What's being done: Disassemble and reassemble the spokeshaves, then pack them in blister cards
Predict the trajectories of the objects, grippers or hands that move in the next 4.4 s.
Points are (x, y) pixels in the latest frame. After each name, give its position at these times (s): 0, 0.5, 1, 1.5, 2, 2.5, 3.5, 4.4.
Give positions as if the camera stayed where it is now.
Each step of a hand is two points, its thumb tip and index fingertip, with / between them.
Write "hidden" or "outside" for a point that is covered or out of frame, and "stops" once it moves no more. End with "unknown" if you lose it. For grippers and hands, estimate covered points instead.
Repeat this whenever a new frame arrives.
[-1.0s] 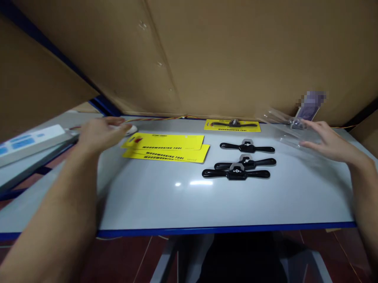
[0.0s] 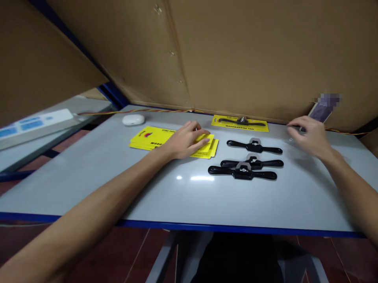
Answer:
black spokeshave: (243, 121) (242, 120) (236, 122) (241, 128) (247, 133) stops
yellow backing card: (240, 124) (236, 122) (228, 120) (221, 124) (168, 114) (181, 142) (171, 141) (165, 143)
stack of yellow cards: (165, 147) (164, 147) (164, 148) (164, 148) (164, 148) (164, 148) (151, 150) (158, 151)
clear plastic blister: (243, 123) (241, 121) (234, 121) (236, 126) (243, 124) (313, 125) (307, 144) (321, 151)
left hand: (209, 139)/(210, 135) (209, 132)/(211, 135) (195, 114)/(204, 114) (203, 116)/(206, 118) (141, 104)/(135, 97) (175, 119)/(173, 119) (198, 132)/(197, 130) (211, 147)/(214, 137)
right hand: (289, 129)/(286, 129) (240, 127)/(239, 117) (232, 126)/(228, 119) (238, 134)/(234, 120) (248, 131)/(245, 119) (315, 135)/(317, 126) (302, 141)/(308, 137) (292, 145)/(284, 133)

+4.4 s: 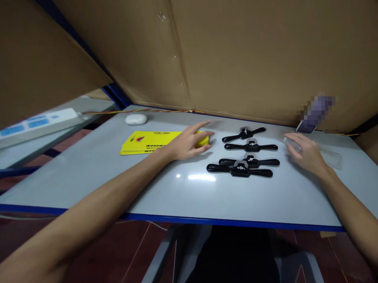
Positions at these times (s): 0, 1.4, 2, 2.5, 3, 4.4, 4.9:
black spokeshave: (249, 162) (247, 152) stops
black spokeshave: (252, 146) (245, 144) stops
stack of yellow cards: (159, 148) (169, 150) stops
left hand: (210, 146)/(212, 137) (229, 152)/(234, 149) (232, 167)/(235, 159) (238, 173)/(228, 170) (242, 177)/(236, 169) (241, 176)/(244, 164) (240, 176)/(243, 163)
right hand: (287, 145)/(280, 133) (258, 155)/(254, 145) (262, 151)/(255, 146) (254, 169)/(251, 170) (243, 171)/(249, 173) (245, 168)/(252, 166) (246, 167)/(249, 165)

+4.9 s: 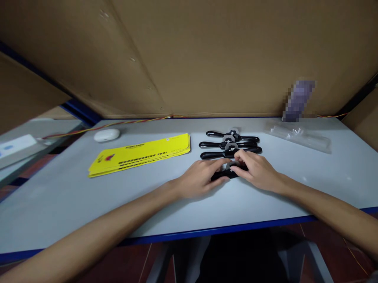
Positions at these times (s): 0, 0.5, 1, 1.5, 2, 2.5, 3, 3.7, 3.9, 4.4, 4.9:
black cap iron: hidden hidden hidden hidden hidden hidden hidden (232, 172) (232, 171) (238, 153) (268, 145)
steel spokeshave blade: hidden hidden hidden hidden hidden hidden hidden hidden hidden (242, 150) (266, 137)
silver thumb screw: hidden hidden (234, 168) (232, 170) (232, 168) (232, 166) (238, 164) (247, 162) (248, 163) (251, 165) (251, 165)
left hand: (228, 176)/(231, 163) (228, 177)/(231, 163) (227, 176)/(230, 162) (225, 173)/(229, 165) (222, 169)/(228, 164) (221, 169)/(226, 164) (224, 172)/(225, 167) (224, 173)/(224, 171) (224, 174)/(225, 174) (222, 170)/(229, 160) (222, 171)/(227, 167)
right hand: (233, 167)/(236, 164) (232, 167)/(235, 163) (237, 165)/(232, 164) (235, 173)/(225, 168) (236, 170)/(231, 172) (236, 171)/(229, 174) (236, 169)/(229, 173) (247, 158)/(244, 162) (236, 175)/(231, 168) (250, 153)/(241, 151) (270, 137)/(270, 137)

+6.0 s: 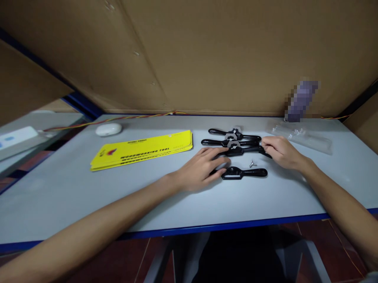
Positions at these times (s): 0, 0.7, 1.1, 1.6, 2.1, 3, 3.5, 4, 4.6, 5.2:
black cap iron: (265, 152) (261, 158) (260, 161) (258, 163) (278, 165) (278, 165) (278, 165) (279, 166) hidden hidden
steel spokeshave blade: (263, 146) (261, 147) (265, 145) (271, 142) (271, 142) (271, 142) (271, 143) (271, 145) hidden hidden
silver thumb screw: (253, 164) (253, 164) (253, 164) (250, 163) hidden hidden hidden hidden hidden (288, 154)
right hand: (265, 147)/(271, 151) (260, 148)/(256, 150) (256, 156)/(255, 162) (253, 164)/(249, 167) (273, 151)/(270, 152) (285, 155)/(285, 152) (275, 148)/(268, 144) (272, 162)/(269, 142) (254, 150)/(251, 150) (246, 152)/(244, 148)

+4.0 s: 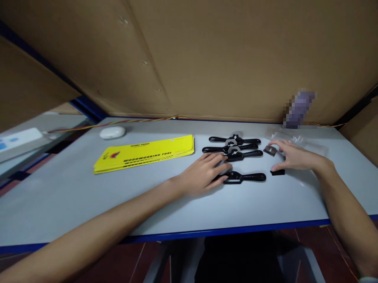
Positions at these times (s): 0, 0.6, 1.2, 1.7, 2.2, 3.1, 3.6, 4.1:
black spokeshave: (235, 155) (235, 154) (235, 156) (233, 163) (234, 163) (238, 163) stops
black cap iron: (278, 171) hidden hidden hidden (277, 164) stops
silver thumb screw: (234, 152) hidden hidden hidden hidden hidden (239, 160) (239, 161)
left hand: (226, 175)/(231, 169) (227, 175)/(232, 169) (226, 173)/(233, 166) (230, 163)/(233, 154) (234, 166)/(229, 161) (235, 166)/(228, 165) (236, 165)/(229, 163) (234, 165)/(232, 163)
right hand: (271, 167)/(268, 147) (254, 155)/(251, 155) (246, 157)/(244, 152) (235, 160)/(247, 161) (235, 161)/(250, 163) (239, 163)/(250, 167) (247, 163)/(242, 164) (242, 163)/(240, 158)

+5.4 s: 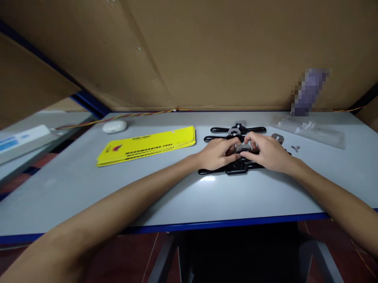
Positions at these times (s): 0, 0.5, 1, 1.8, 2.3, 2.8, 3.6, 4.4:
right hand: (244, 152)/(247, 146) (245, 149)/(247, 147) (248, 155)/(242, 158) (242, 157)/(235, 159) (245, 153)/(234, 149) (243, 159)/(234, 158) (251, 156)/(230, 154) (286, 136)/(277, 133)

